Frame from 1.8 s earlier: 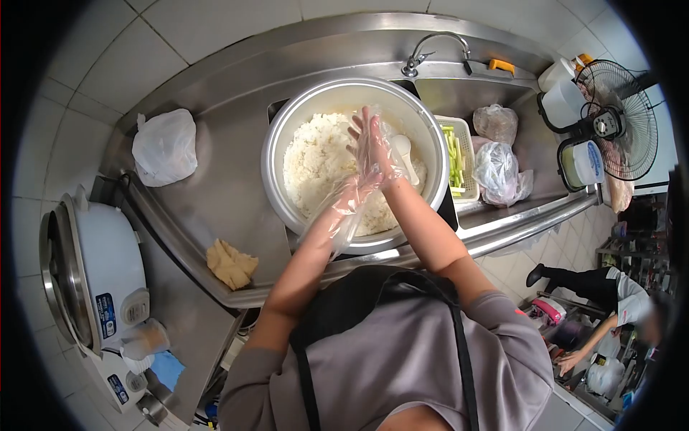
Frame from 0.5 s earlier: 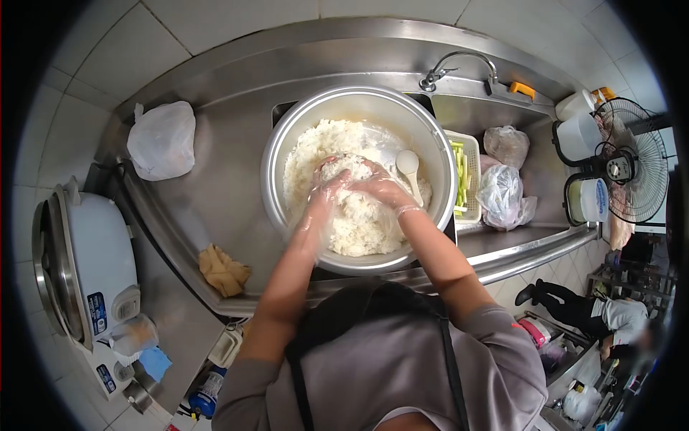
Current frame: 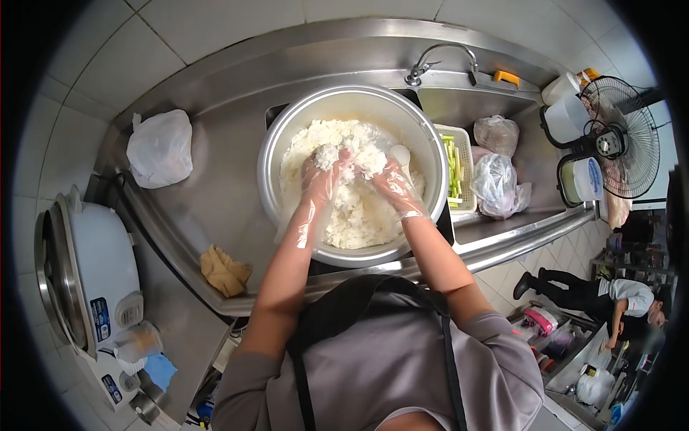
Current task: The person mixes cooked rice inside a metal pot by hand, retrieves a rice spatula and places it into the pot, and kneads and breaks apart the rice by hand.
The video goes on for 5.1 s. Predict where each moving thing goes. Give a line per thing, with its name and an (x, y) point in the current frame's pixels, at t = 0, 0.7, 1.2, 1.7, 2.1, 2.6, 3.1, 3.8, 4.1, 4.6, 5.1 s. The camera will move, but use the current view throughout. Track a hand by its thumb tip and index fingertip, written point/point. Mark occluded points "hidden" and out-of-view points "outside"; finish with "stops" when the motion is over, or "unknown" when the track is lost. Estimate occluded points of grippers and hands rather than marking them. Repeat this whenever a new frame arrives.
left hand: (346, 154)/(336, 148) (331, 211)/(321, 180) (339, 168)/(326, 162) (367, 218)/(342, 172) (372, 207)/(333, 166) (382, 196)/(345, 160) (342, 154)/(330, 139) (336, 171)/(308, 164) (357, 230)/(324, 184) (363, 230)/(328, 181) (363, 230)/(330, 180)
right hand: (355, 171)/(363, 151) (344, 199)/(342, 178) (334, 159)/(344, 138) (397, 161)/(398, 161) (404, 179)/(407, 182) (387, 199)/(392, 201) (387, 176)/(387, 175) (366, 188)/(370, 187) (425, 181)/(426, 173) (411, 188)/(410, 186) (411, 184)/(411, 182)

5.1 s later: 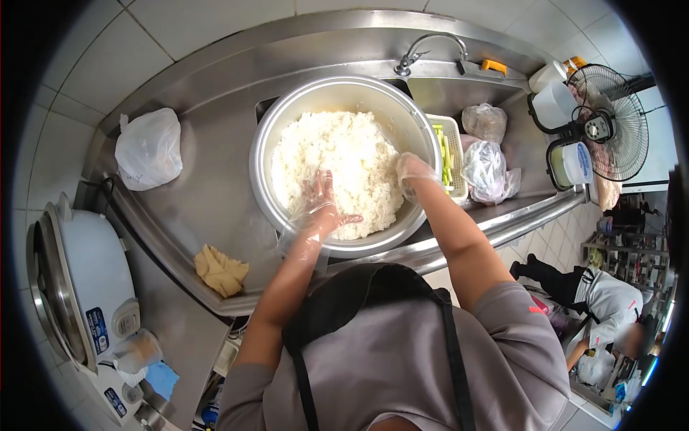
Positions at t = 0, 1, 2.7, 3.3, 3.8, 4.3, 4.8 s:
white plastic rice spatula: (396, 145) (396, 145) (396, 145) (346, 105) (323, 102) stops
left hand: (360, 220)/(324, 171) (354, 196)/(313, 156) (279, 136)/(293, 121) (262, 152)/(276, 132) (253, 150)/(276, 129) (247, 143)/(267, 118) (275, 132)/(296, 119)
right hand: (404, 172)/(403, 171) (352, 188)/(354, 186) (375, 133)/(380, 131) (324, 87)/(324, 86) (312, 85)/(312, 85) (326, 124)/(332, 134) (330, 203)/(325, 202)

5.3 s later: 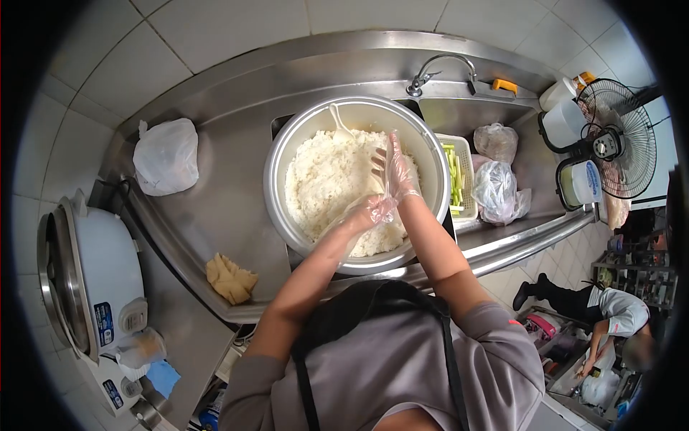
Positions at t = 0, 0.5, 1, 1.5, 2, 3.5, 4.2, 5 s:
left hand: (393, 204)/(395, 208) (343, 221)/(322, 204) (374, 218)/(325, 182) (363, 200)/(350, 175) (337, 216)/(338, 203) (352, 192)/(332, 165) (347, 250)/(322, 203) (358, 230)/(319, 186)
right hand: (393, 135)/(388, 141) (386, 172)/(392, 169) (352, 200)/(357, 180) (354, 189)/(357, 167) (374, 240)/(380, 192) (360, 192)/(365, 161) (387, 196)/(393, 188) (356, 199)/(374, 205)

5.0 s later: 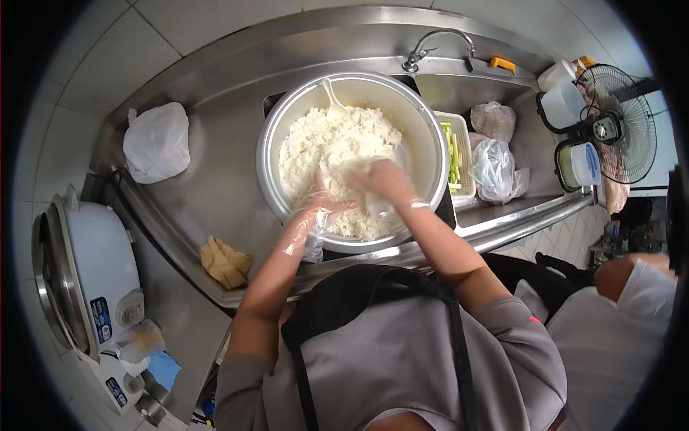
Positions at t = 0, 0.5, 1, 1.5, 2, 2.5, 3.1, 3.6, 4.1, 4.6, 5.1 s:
left hand: (354, 207)/(313, 163) (354, 223)/(316, 174) (353, 187)/(342, 160) (333, 161)/(340, 149) (344, 168)/(337, 148) (341, 161)/(336, 148) (353, 169)/(348, 155) (346, 199)/(317, 173) (355, 192)/(330, 162) (356, 169)/(337, 152) (317, 154)/(347, 156)
right hand: (352, 174)/(371, 181) (366, 176)/(373, 167) (355, 194)/(356, 154) (349, 185)/(339, 144) (339, 180)/(334, 154) (351, 165)/(358, 146) (350, 161)/(359, 142) (382, 151)/(394, 150) (375, 180)/(371, 167) (365, 177)/(366, 167) (334, 192)/(329, 172)

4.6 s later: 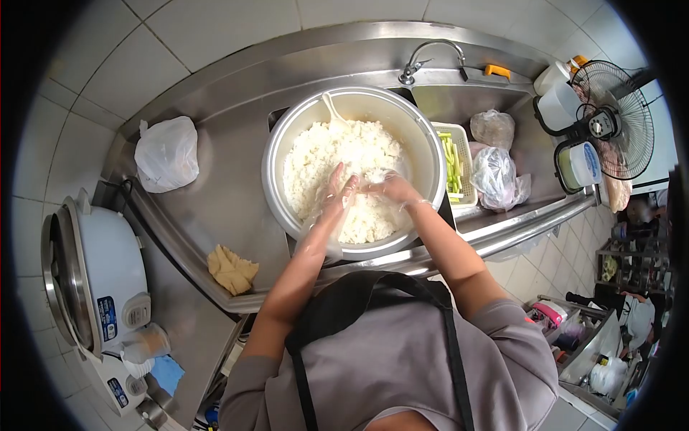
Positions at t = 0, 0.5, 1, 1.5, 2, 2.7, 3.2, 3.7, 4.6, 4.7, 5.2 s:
left hand: (355, 178)/(338, 163) (318, 164)/(346, 166) (335, 161)/(339, 161) (339, 172)/(318, 158) (370, 239)/(343, 187) (389, 214)/(363, 162) (366, 188)/(356, 165) (289, 147)/(309, 143) (258, 143)/(292, 116) (265, 142)/(301, 116) (367, 173)/(365, 179)
right hand: (365, 186)/(366, 177) (334, 199)/(329, 181) (355, 163)/(352, 151) (369, 164)/(373, 146) (384, 195)/(390, 188) (367, 188)/(367, 166) (350, 166)/(377, 160) (325, 188)/(336, 202) (323, 181)/(339, 186) (317, 162)/(325, 182) (365, 122)/(352, 131)

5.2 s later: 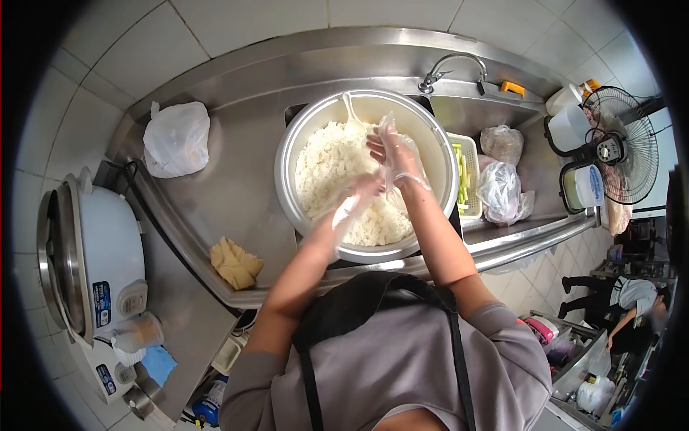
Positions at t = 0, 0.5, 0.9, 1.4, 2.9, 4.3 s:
white plastic rice spatula: (352, 115) (352, 115) (377, 124) (413, 206) (414, 181) hidden
cooked white rice: (354, 183) (354, 183) (352, 175) (358, 178) (363, 181) (368, 179)
left hand: (383, 177)/(380, 184) (383, 193)/(385, 197) (358, 232)/(360, 202) (372, 213)/(376, 190) (365, 195)/(365, 170) (385, 211)/(396, 174)
right hand: (388, 128)/(372, 134) (340, 129)/(339, 121) (377, 121)/(370, 113) (434, 199)/(434, 199) (432, 176)/(435, 173) (394, 206)/(392, 203)

